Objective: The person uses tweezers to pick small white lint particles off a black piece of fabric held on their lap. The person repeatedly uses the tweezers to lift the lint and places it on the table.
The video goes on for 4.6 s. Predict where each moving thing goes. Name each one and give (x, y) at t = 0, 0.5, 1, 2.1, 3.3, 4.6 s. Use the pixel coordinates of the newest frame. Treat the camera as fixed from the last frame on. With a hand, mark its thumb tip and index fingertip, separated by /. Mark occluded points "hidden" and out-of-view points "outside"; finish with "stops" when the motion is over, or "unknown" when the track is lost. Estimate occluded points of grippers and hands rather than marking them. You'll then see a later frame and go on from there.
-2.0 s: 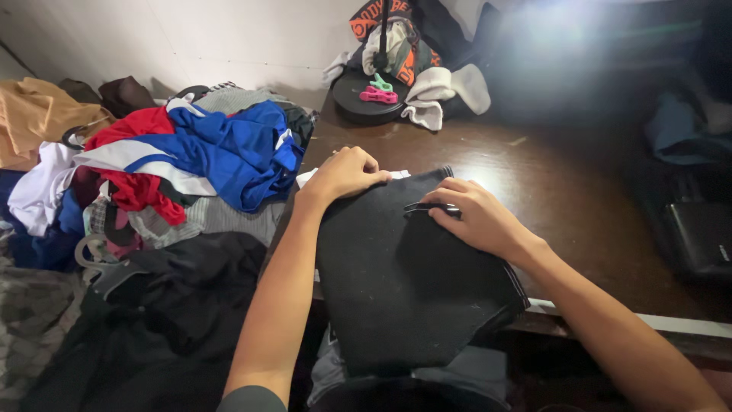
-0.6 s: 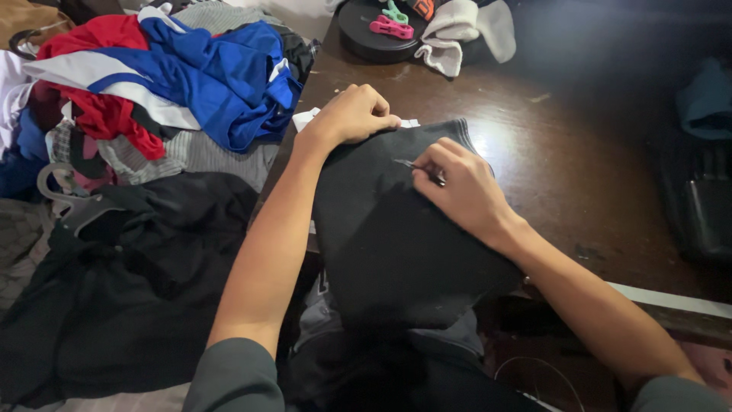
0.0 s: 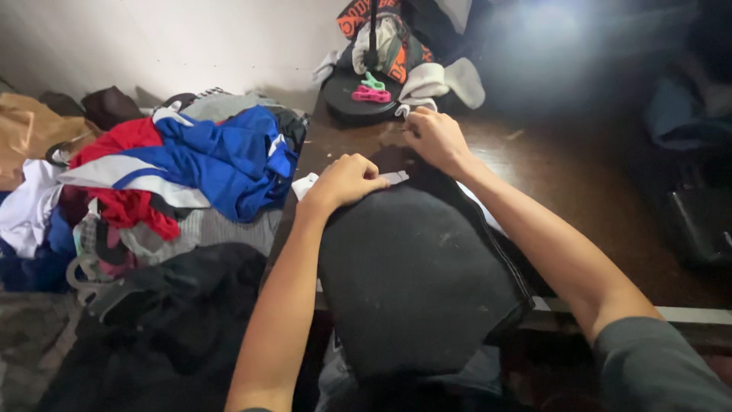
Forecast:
metal tweezers: (409, 132) (407, 136) (406, 135) (411, 210) (422, 218) (420, 218)
right hand: (407, 134)/(409, 130) (404, 141)/(404, 123) (408, 142)/(405, 117) (416, 216)/(405, 202) (425, 225)/(422, 211) (419, 225)/(424, 215)

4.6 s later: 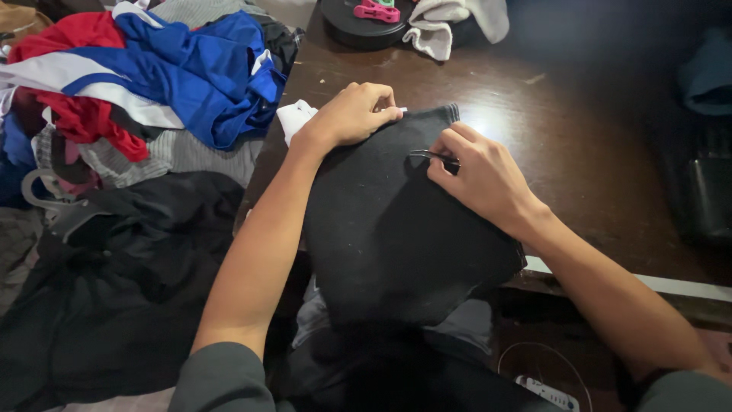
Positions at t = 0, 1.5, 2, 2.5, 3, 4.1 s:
metal tweezers: (433, 156) (432, 156) (430, 157) (437, 153) (435, 142) (435, 135)
right hand: (432, 163)/(437, 153) (430, 161)/(441, 154) (426, 165)/(439, 155) (431, 158)/(442, 151) (437, 149)/(435, 139) (436, 140)/(431, 130)

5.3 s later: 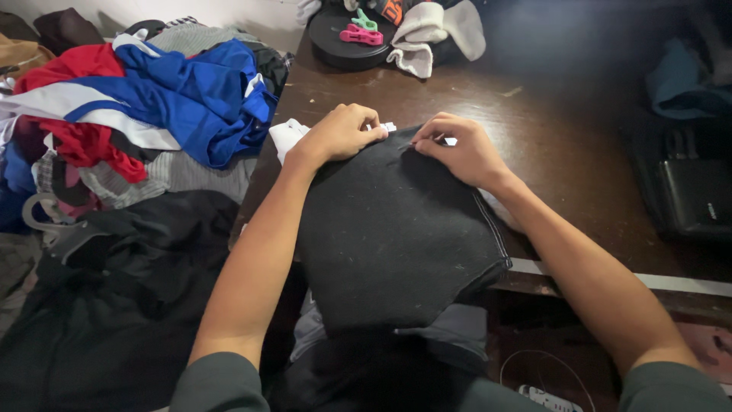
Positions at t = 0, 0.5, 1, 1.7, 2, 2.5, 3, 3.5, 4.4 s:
metal tweezers: (420, 143) (411, 72) (405, 73) (450, 153) (441, 180) (447, 176) (450, 144) (416, 72) (409, 128)
right hand: (419, 148)/(416, 142) (406, 73)/(409, 71) (401, 79)/(400, 45) (444, 168)/(439, 150) (442, 187)/(437, 177) (446, 181)/(444, 172) (449, 146)/(450, 140) (409, 81)/(414, 76) (408, 138)/(402, 127)

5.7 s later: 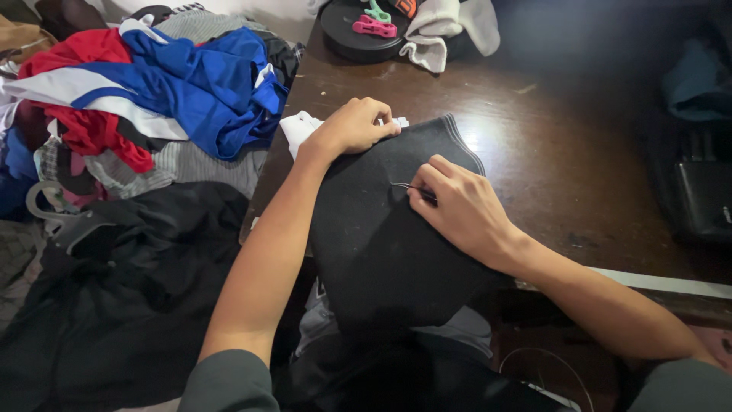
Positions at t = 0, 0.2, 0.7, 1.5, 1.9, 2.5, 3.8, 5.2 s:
metal tweezers: (414, 188) (421, 184) (451, 99) (436, 94) (429, 125) (428, 125) (441, 122) (445, 114)
right hand: (411, 193)/(422, 189) (416, 189)/(425, 185) (443, 99)/(452, 100) (427, 98)/(430, 91) (433, 132)/(437, 123) (435, 132)/(439, 122) (442, 125)/(446, 120) (443, 118)/(448, 114)

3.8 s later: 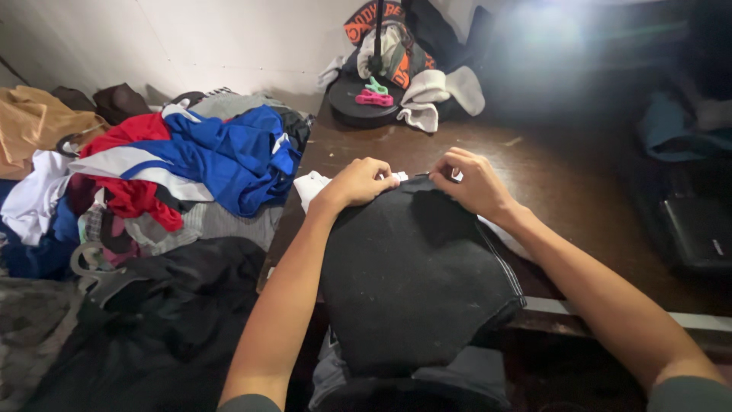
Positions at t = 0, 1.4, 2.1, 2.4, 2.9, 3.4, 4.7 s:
metal tweezers: (432, 174) (435, 167) (406, 123) (406, 126) (432, 170) (431, 225) (424, 228)
right hand: (433, 177)/(437, 172) (434, 170)/(438, 167) (403, 125)/(408, 122) (404, 131)/(410, 127) (431, 179)/(432, 169) (433, 228)/(428, 220) (428, 232)/(423, 224)

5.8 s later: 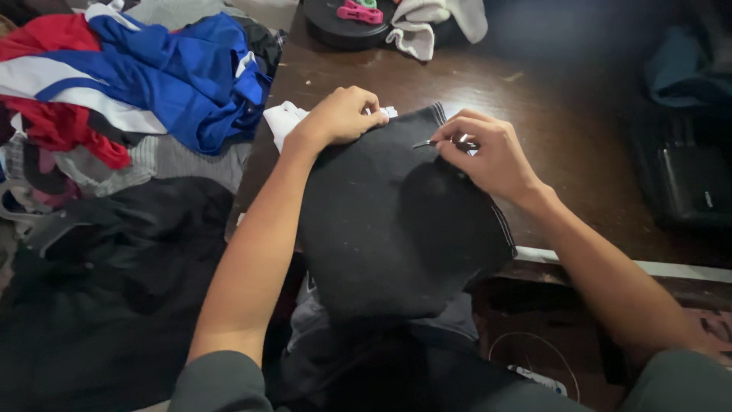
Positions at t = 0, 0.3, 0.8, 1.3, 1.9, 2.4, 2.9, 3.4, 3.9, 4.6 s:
metal tweezers: (437, 142) (413, 70) (399, 64) (400, 64) (396, 60) (393, 60) (396, 77) (395, 154) (401, 152) (422, 133)
left hand: (386, 119)/(376, 119) (376, 118)/(377, 114) (387, 124)/(375, 123) (386, 122)/(375, 122) (387, 121)/(376, 121) (386, 120)/(375, 120) (374, 117)/(376, 118) (368, 119)/(368, 117) stops
right hand: (440, 146)/(436, 139) (415, 74)/(415, 70) (396, 63)/(397, 61) (396, 63)/(398, 61) (396, 62)/(397, 48) (394, 61)/(393, 47) (390, 81)/(384, 69) (404, 155)/(397, 148) (406, 154)/(401, 147) (419, 137)/(415, 131)

